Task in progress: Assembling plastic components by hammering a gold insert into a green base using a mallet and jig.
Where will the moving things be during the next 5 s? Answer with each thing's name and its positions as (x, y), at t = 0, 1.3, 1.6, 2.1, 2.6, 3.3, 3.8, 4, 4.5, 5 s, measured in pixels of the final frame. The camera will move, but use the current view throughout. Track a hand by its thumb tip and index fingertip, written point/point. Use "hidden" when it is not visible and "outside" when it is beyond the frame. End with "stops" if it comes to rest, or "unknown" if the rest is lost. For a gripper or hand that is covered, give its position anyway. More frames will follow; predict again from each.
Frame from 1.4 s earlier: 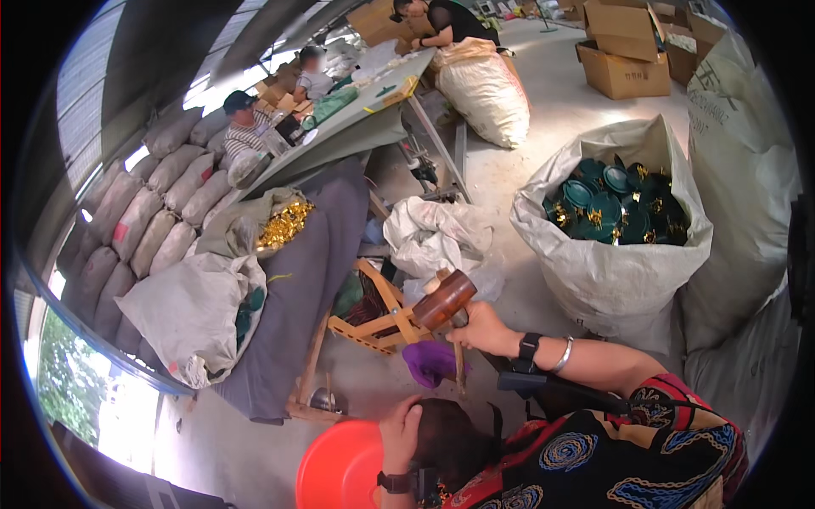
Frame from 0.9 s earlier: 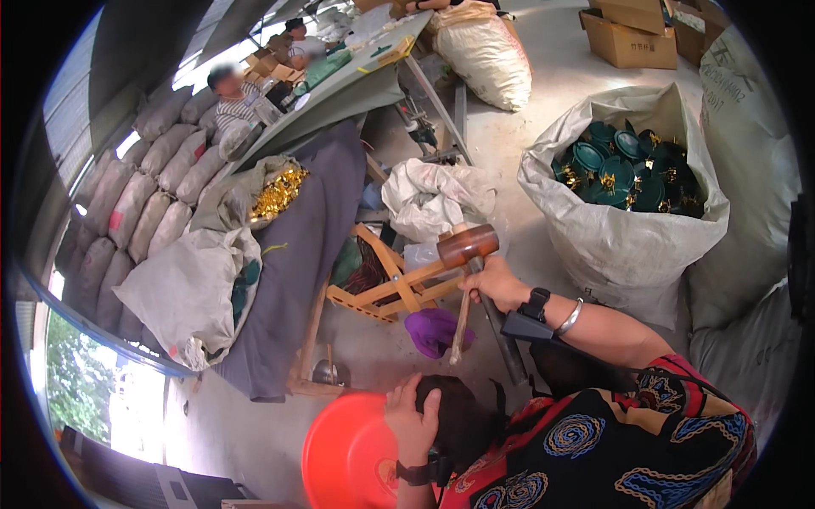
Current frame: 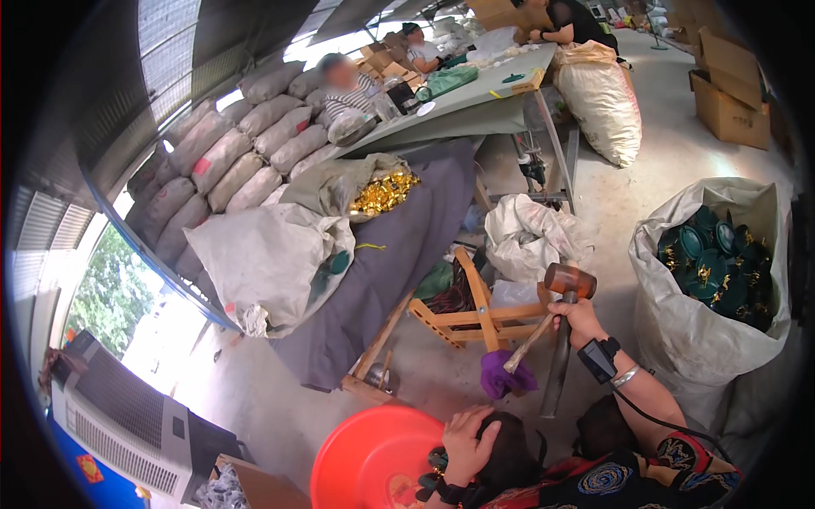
brown mallet with dark handle: (569, 282) (548, 310) (551, 310) (554, 308) (566, 296) stops
wooden punch stick: (530, 342) (538, 383) (539, 383) (544, 382) (542, 369) stops
left hand: (498, 423)/(491, 411) (501, 416)/(494, 406) (503, 415)/(497, 405) (516, 411)/(509, 401) stops
right hand: (551, 304)/(556, 306) (541, 344)/(545, 336) (542, 343)/(548, 334) (545, 342)/(550, 334) (553, 331)/(558, 322) stops

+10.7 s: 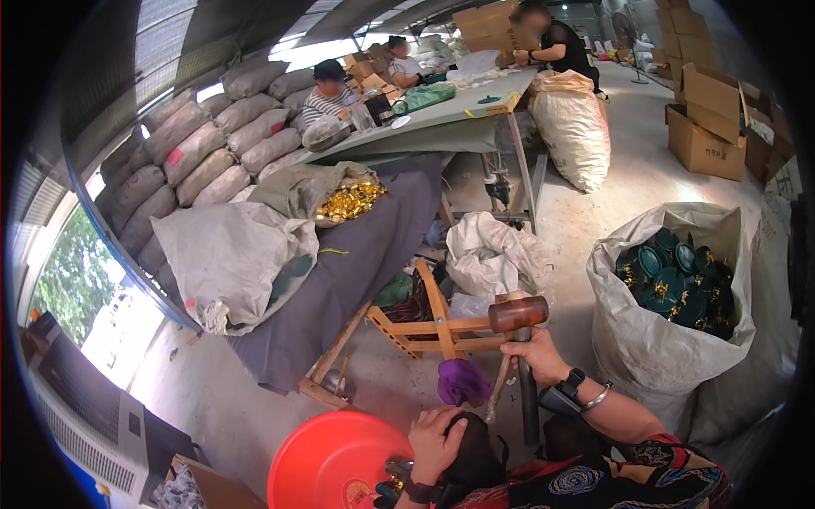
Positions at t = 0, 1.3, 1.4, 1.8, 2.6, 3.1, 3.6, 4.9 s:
brown mallet with dark handle: (518, 316) (520, 309) (521, 310) (522, 314) (537, 213) (534, 245) (539, 245) (548, 250)
wooden punch stick: (498, 386) (487, 381) (488, 381) (485, 376) (511, 232) (508, 264) (514, 265) (522, 269)
left hand: (465, 421)/(460, 412) (486, 408)/(478, 397) (486, 409)/(478, 400) (479, 403)/(480, 401) (464, 399)/(464, 388) (459, 405)/(461, 393) stops
right hand: (504, 347)/(509, 338) (499, 344)/(505, 332) (500, 344)/(505, 332) (502, 347)/(506, 334) (521, 240)/(530, 227) (520, 266)/(525, 259) (526, 264)/(531, 261) (531, 269)/(541, 258)

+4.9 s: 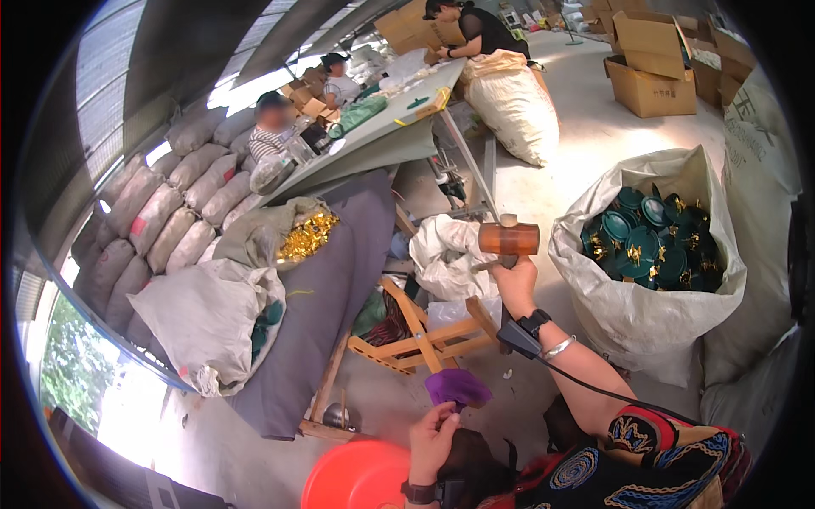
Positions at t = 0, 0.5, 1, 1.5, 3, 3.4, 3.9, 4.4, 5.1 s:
brown mallet with dark handle: (508, 241) (506, 239) (502, 242) (495, 244) (509, 313) (480, 303) (429, 340) (405, 312) (382, 348)
wooden punch stick: (485, 266) (485, 266) (479, 271) (468, 298) (492, 382) (448, 369) (414, 380) (438, 358) (419, 367)
green base with gold insert: hidden hidden hidden hidden (405, 505) (426, 389) (446, 380) stops
left hand: (455, 416)/(454, 405) (455, 416)/(454, 403) (456, 415)/(454, 403) (459, 418)/(456, 406) (402, 501)/(404, 502) (416, 392)/(425, 390) (435, 381)/(437, 380) (443, 377)/(440, 367) (444, 378)/(439, 372)
right hand: (494, 263)/(502, 250) (496, 265)/(500, 257) (490, 269)/(495, 256) (480, 273)/(485, 263) (502, 349)/(501, 337) (465, 339)/(463, 327) (427, 362)/(417, 348) (416, 344)/(427, 320) (404, 360)/(394, 346)

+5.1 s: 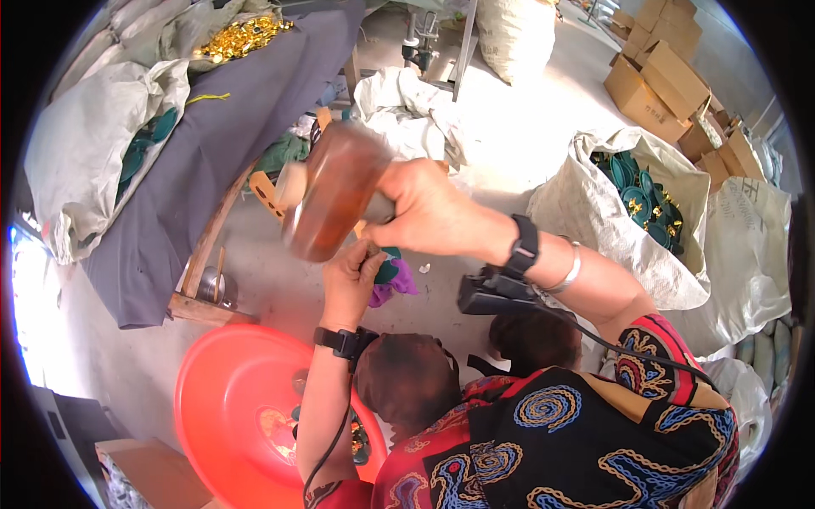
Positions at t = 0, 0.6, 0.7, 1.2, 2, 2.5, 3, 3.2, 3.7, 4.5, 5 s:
brown mallet with dark handle: (336, 191) (506, 184) (504, 202) (516, 186) (472, 214) (514, 183) (408, 178) (375, 192) (378, 154) (324, 201) (494, 198)
wooden punch stick: (365, 237) (462, 238) (469, 230) (456, 264) (428, 293) (431, 254) (357, 254) (360, 264) (373, 239) (355, 258) (445, 236)
green base with gold insert: (383, 265) (511, 199) (628, 167) hidden hidden hidden hidden hidden hidden hidden hidden
green base with gold insert: hidden hidden hidden hidden (279, 430) (347, 257) (373, 265) (376, 271) (383, 269) (372, 280) (608, 158)
left hand: (381, 260)/(374, 250) (511, 196)/(515, 164) (621, 162)/(608, 116) (212, 333)/(206, 320) (271, 421)/(269, 421) (328, 277)/(329, 265) (362, 287)/(369, 281) (365, 289)/(365, 279) (379, 264)/(373, 248) (374, 272)/(369, 251) (615, 150)/(606, 116)
right hand: (370, 219)/(358, 191) (487, 226)/(486, 209) (480, 238)/(479, 220) (487, 237)/(488, 220) (455, 264)/(457, 248) (473, 234)/(478, 214) (399, 222)/(392, 200) (388, 236)/(405, 231) (382, 213)/(447, 192) (365, 232)/(375, 220) (479, 232)/(482, 211)

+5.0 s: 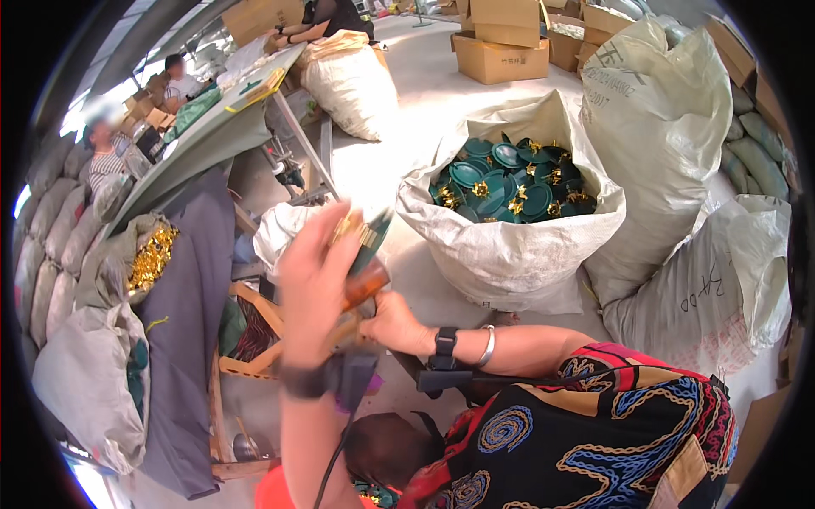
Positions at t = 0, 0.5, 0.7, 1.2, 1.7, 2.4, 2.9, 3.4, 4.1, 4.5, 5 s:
brown mallet with dark handle: (363, 285) (370, 268) (357, 284) (373, 278) (321, 273) (297, 323) (240, 138) (273, 348) (401, 272) (400, 258) (401, 281)
wooden punch stick: (346, 331) (367, 345) (364, 360) (383, 351) (317, 354) (327, 368) (330, 341) (322, 359) (373, 348) (403, 341) (418, 363)
green base with gold insert: hidden hidden hidden (361, 484) (347, 364) (348, 363) (347, 361) (351, 362) (473, 147) hidden hidden
left hand: (360, 233)/(354, 205) (258, 463)/(254, 459) outside (360, 485)/(351, 482) (345, 368)/(335, 353) (346, 368)/(327, 350) (345, 362)/(334, 354) (348, 365)/(338, 361) (423, 162)/(406, 141) (269, 429)/(262, 422) outside
right hand: (365, 315)/(363, 297) (376, 313)/(367, 302) (374, 323)/(366, 309) (384, 319)/(377, 305) (326, 319)/(313, 305) (314, 346)/(298, 337) (236, 220)/(262, 211) (305, 351)/(294, 335) (393, 310)/(384, 298) (411, 305)/(401, 289) (418, 322)/(410, 308)

